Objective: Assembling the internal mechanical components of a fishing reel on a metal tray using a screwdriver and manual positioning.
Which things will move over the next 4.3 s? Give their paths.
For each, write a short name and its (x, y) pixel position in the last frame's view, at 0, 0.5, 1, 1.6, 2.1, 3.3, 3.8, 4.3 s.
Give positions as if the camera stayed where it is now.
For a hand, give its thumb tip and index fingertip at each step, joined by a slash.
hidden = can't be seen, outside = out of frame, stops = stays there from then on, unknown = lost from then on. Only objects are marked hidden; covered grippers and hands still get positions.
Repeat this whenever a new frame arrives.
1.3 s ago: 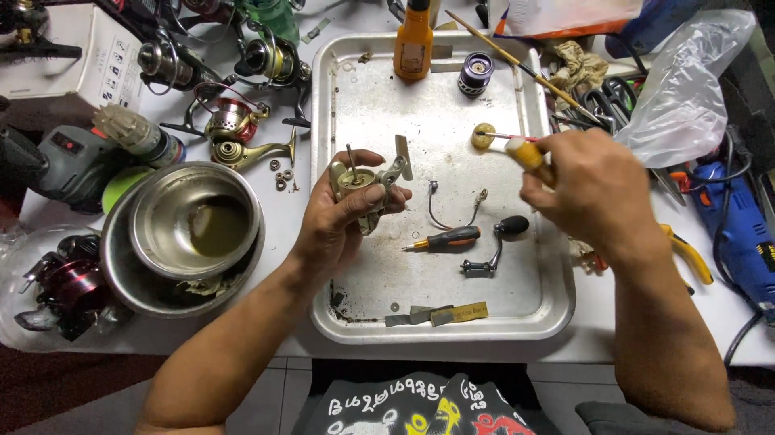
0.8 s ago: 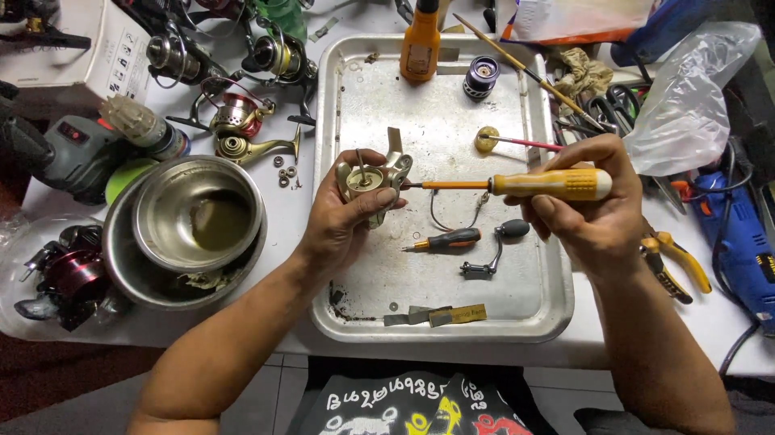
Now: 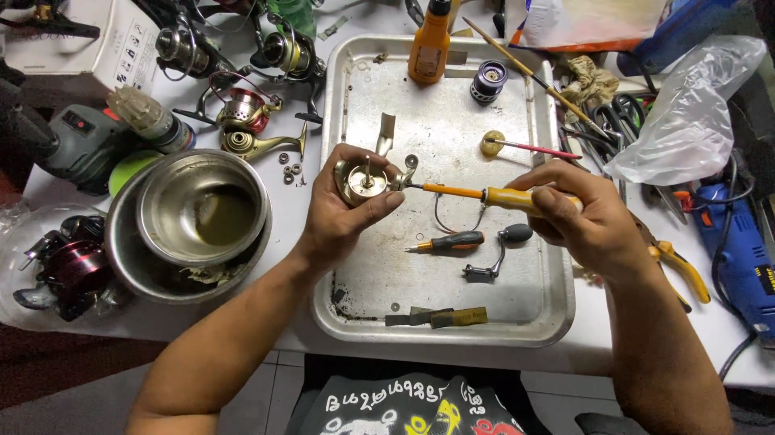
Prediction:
yellow-handled screwdriver with orange shaft: (495, 197) (489, 198) (483, 188) (488, 181) (486, 181) (483, 181) (487, 175) (481, 180)
left hand: (397, 197)/(380, 167) (391, 194)/(373, 166) (392, 184)/(373, 158) (395, 187)/(376, 162) (398, 188)/(376, 163) (392, 182)/(372, 159) (397, 185)/(376, 160) (390, 182)/(370, 159)
right hand: (538, 193)/(512, 193) (542, 221)/(530, 168) (582, 173)/(516, 175) (549, 170)/(530, 147) (546, 159)/(516, 161) (529, 168)/(509, 144) (547, 171)/(530, 131) (536, 160)/(512, 148)

